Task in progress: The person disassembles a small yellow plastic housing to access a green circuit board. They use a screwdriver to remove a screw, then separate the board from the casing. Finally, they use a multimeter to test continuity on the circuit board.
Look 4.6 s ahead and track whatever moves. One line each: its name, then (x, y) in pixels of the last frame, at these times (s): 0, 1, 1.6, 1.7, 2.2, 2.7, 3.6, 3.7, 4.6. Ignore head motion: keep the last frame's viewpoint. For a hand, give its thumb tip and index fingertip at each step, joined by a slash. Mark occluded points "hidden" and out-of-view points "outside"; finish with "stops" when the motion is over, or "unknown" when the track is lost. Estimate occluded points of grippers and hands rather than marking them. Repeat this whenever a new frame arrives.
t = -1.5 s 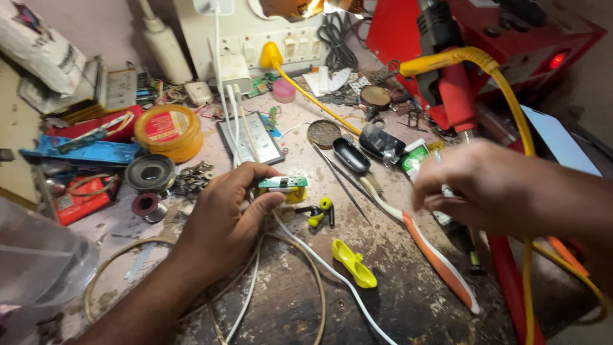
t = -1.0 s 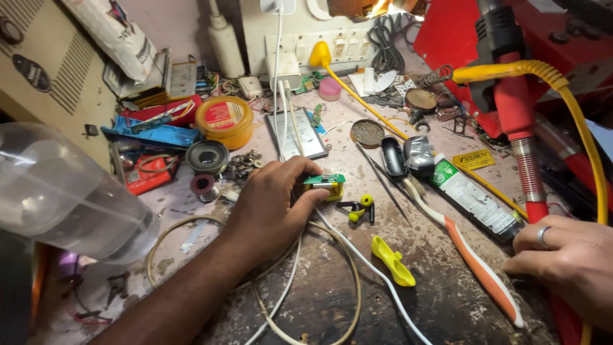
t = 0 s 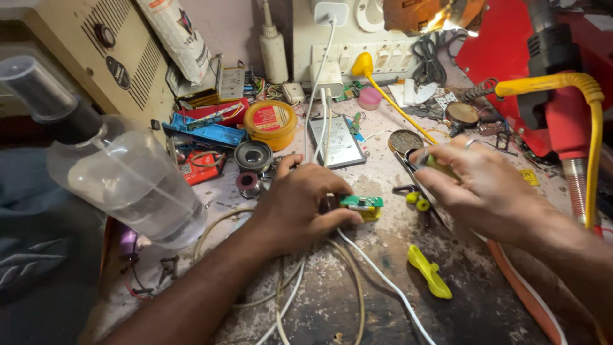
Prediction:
green circuit board with battery: (361, 202) (369, 212) (368, 210) stops
yellow plastic housing with posts: (366, 215) (375, 224) (374, 222) (374, 221) (372, 221) (371, 221) (375, 220) stops
green precision screwdriver: (441, 168) (406, 159) (406, 159) (403, 159) (400, 162) (409, 159) (399, 159) (404, 157) (418, 186)
left hand: (355, 222)/(345, 200) (362, 236)/(351, 214) (361, 233)/(350, 210) (362, 234)/(349, 210) (361, 234)/(348, 210) (360, 235)/(346, 212) (364, 234)/(348, 212) stops
right hand: (414, 182)/(415, 173) (411, 167)/(440, 124) (396, 180)/(439, 127) (388, 190)/(431, 127) (404, 180)/(425, 132) (404, 171)/(434, 125) (405, 179)/(425, 125) (398, 183)/(424, 120) (395, 210)/(396, 205)

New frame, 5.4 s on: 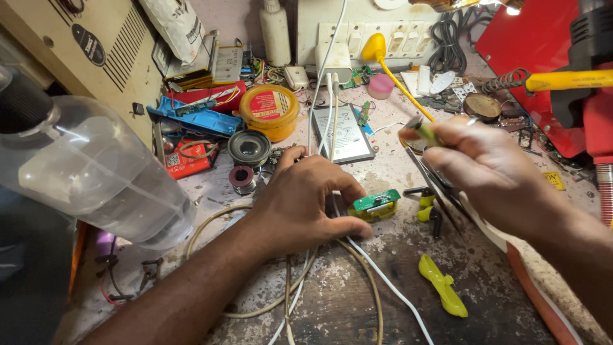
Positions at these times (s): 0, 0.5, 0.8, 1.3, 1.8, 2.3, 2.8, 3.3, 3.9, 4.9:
green circuit board with battery: (375, 200) (391, 225) (391, 225) (392, 224) (387, 222) (381, 225) (370, 224) (369, 224) (379, 226) (387, 228)
yellow plastic housing with posts: (378, 213) (392, 239) (392, 238) (393, 237) (390, 235) (388, 238) (382, 239) (381, 238) (377, 238) (383, 239)
green precision screwdriver: (429, 139) (408, 165) (399, 171) (399, 171) (392, 178) (395, 176) (380, 186) (376, 187) (393, 179) (430, 126)
left hand: (367, 238)/(355, 207) (368, 251)/(368, 222) (368, 252)/(367, 220) (371, 252)/(366, 221) (364, 242)/(367, 217) (363, 246)/(368, 217) (359, 246)/(360, 220) (361, 248)/(356, 220) (360, 229)/(357, 214) (369, 220)/(358, 214)
right hand: (420, 160)/(404, 152) (414, 174)/(438, 115) (403, 185)/(428, 130) (403, 185)/(425, 130) (391, 208)/(410, 144) (379, 205)/(404, 143) (383, 207)/(396, 152) (379, 209)/(391, 150) (376, 211)/(408, 144) (411, 153)/(454, 72)

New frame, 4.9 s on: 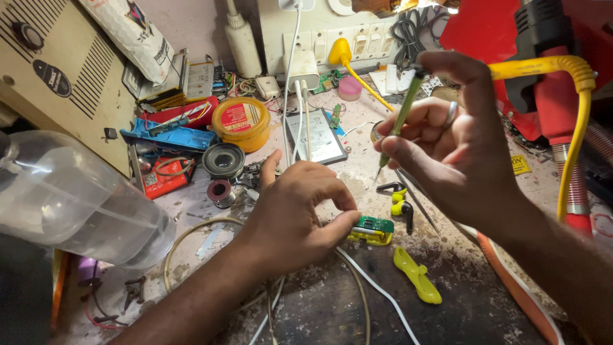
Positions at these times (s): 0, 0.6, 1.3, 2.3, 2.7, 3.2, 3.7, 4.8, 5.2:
green circuit board with battery: (374, 225) (373, 222) (373, 223) (382, 167) (382, 175) (384, 173) stops
yellow plastic housing with posts: (371, 237) (369, 234) (357, 232) (344, 178) (343, 181) (341, 184) (357, 197) stops
green precision screwdriver: (399, 123) (393, 146) (417, 194) (417, 194) (417, 194) (417, 194) hidden hidden hidden
left hand: (353, 219)/(343, 215) (349, 191)/(345, 191) (351, 242)/(344, 222) (347, 190)/(337, 147) (344, 190)/(342, 141) (341, 192)/(338, 140) (351, 216)/(345, 152) (350, 213)/(345, 155) (350, 212)/(350, 181)
right hand: (385, 150)/(416, 69) (394, 163)/(374, 121) (369, 248)/(353, 209) (393, 167)/(372, 150) (390, 159)/(366, 159) (397, 165)/(366, 149) stops

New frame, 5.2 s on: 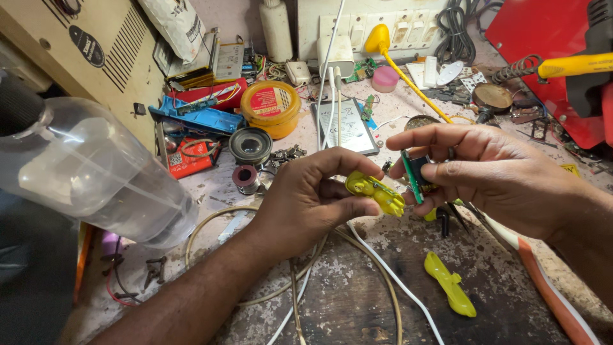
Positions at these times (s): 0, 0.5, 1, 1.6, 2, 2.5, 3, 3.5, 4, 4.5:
green circuit board with battery: (413, 175) (396, 181) (389, 190) (388, 190) (392, 192) (399, 182) (392, 181) (385, 176) (382, 177) (378, 177)
yellow plastic housing with posts: (374, 193) (349, 188) (349, 193) (356, 207) (367, 210) (379, 213) (370, 214) (366, 218) (361, 218) (353, 212)
left hand: (373, 209)/(374, 177) (352, 198)/(369, 165) (381, 195)/(378, 162) (383, 194)/(374, 180) (390, 191)/(370, 182) (415, 226)/(372, 162) (397, 190)/(378, 184) (378, 185)/(377, 180) (374, 180)/(375, 176) (367, 171)/(371, 173)
right hand: (429, 167)/(393, 149) (426, 177)/(391, 145) (411, 182)/(390, 168) (405, 180)/(387, 172) (401, 183)/(384, 172) (411, 172)/(395, 168) (406, 175)/(390, 158) (402, 179)/(388, 154) (414, 166)/(386, 150) (412, 170)/(382, 150)

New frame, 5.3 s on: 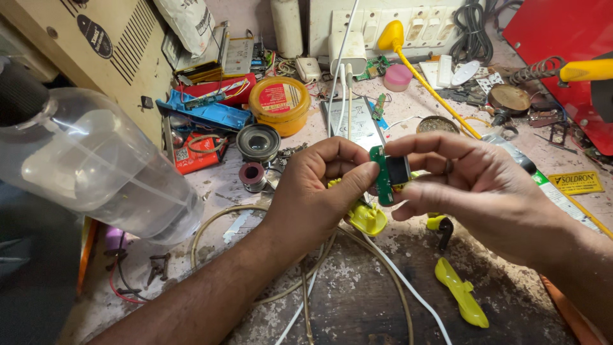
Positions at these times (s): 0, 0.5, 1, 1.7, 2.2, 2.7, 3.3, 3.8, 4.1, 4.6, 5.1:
green circuit board with battery: (384, 175) (387, 176) (396, 174) (412, 168) (408, 172) (404, 183) (410, 172) (419, 162) stops
yellow plastic housing with posts: (362, 214) (363, 216) (364, 211) (369, 203) (370, 195) (362, 199) (368, 194) (378, 192) stops
left hand: (371, 172)/(371, 170) (377, 172)/(376, 167) (374, 163)/(383, 166) (384, 185)/(385, 172) (386, 186)/(385, 151) (380, 183)/(384, 152) (385, 192)/(387, 151) (397, 220)/(389, 140) (404, 226)/(393, 142) (402, 219)/(387, 127) (400, 218)/(390, 132)
right hand: (413, 195)/(390, 159) (425, 168)/(398, 154) (418, 177)/(398, 141) (431, 177)/(423, 158) (431, 187)/(430, 177) (424, 196)/(430, 199) (437, 183)/(425, 165) (443, 169)/(434, 143) (445, 168)/(436, 140) (447, 173)/(438, 143) (446, 175)/(437, 141)

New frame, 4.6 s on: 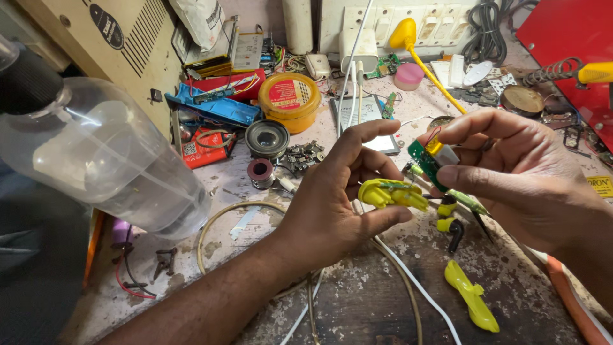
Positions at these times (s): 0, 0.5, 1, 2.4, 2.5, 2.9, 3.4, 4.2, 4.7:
green circuit board with battery: (429, 165) (429, 167) (428, 166) (436, 181) (437, 181) (436, 182) (432, 177) (413, 184) (413, 187)
yellow plastic housing with posts: (392, 195) (389, 193) (390, 193) (390, 196) (390, 196) (390, 196) (388, 195) (390, 217) (383, 231)
left hand: (409, 220)/(397, 127) (407, 219)/(400, 132) (408, 218)/(406, 136) (404, 210)/(413, 154) (404, 209)/(412, 153) (403, 210)/(411, 155) (402, 212)/(408, 149) (398, 191)/(400, 193) (392, 199)/(387, 209)
right hand: (455, 175)/(447, 144) (455, 177)/(446, 142) (453, 174)/(446, 141) (461, 197)/(474, 150) (465, 196)/(476, 148) (462, 196)/(471, 149) (462, 188)/(467, 147) (441, 193)/(429, 153) (441, 191)/(423, 151)

